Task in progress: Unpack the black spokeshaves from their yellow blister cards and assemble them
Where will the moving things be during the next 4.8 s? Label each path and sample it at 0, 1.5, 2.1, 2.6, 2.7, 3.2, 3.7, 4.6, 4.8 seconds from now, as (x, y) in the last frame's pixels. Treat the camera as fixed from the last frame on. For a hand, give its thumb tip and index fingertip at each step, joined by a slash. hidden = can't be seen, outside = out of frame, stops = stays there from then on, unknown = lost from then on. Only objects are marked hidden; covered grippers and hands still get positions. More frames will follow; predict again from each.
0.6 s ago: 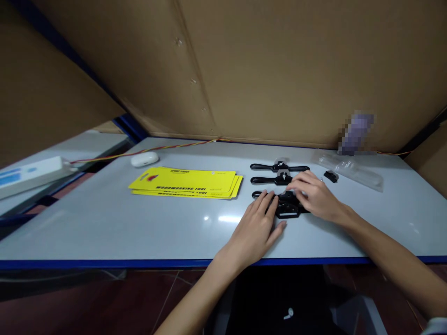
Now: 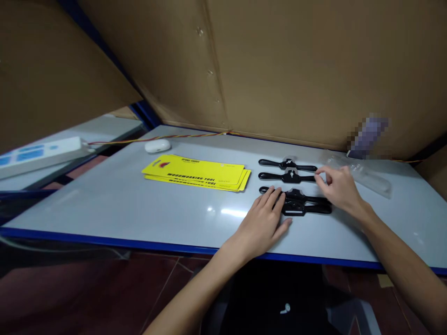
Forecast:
left hand: (290, 218)/(285, 195) (288, 219)/(285, 196) (288, 219)/(287, 198) (288, 219)/(287, 197) (288, 219)/(287, 197) (285, 161)/(285, 164) (285, 177)/(283, 170) (284, 180)/(286, 173) (283, 180)/(286, 173)
right hand: (316, 176)/(313, 177) (338, 171)/(338, 168) (289, 176)/(292, 179) (292, 177)/(290, 180) (293, 176)/(290, 179) (291, 173)/(290, 171) (290, 173)/(292, 171) (292, 181)/(289, 171) (290, 175)/(290, 172)

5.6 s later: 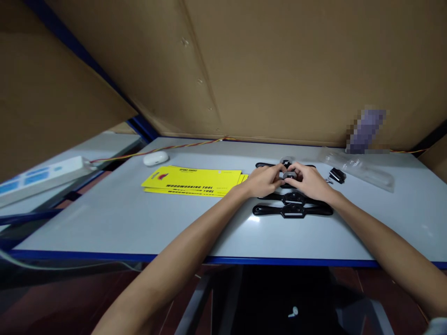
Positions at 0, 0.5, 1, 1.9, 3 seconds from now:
left hand: (282, 181)/(284, 175) (282, 181)/(284, 175) (282, 181)/(285, 175) (284, 180)/(284, 179) (287, 169)/(285, 171)
right hand: (286, 180)/(287, 174) (285, 180)/(285, 174) (289, 176)/(287, 175) (292, 179)/(289, 181) (297, 173)/(292, 177)

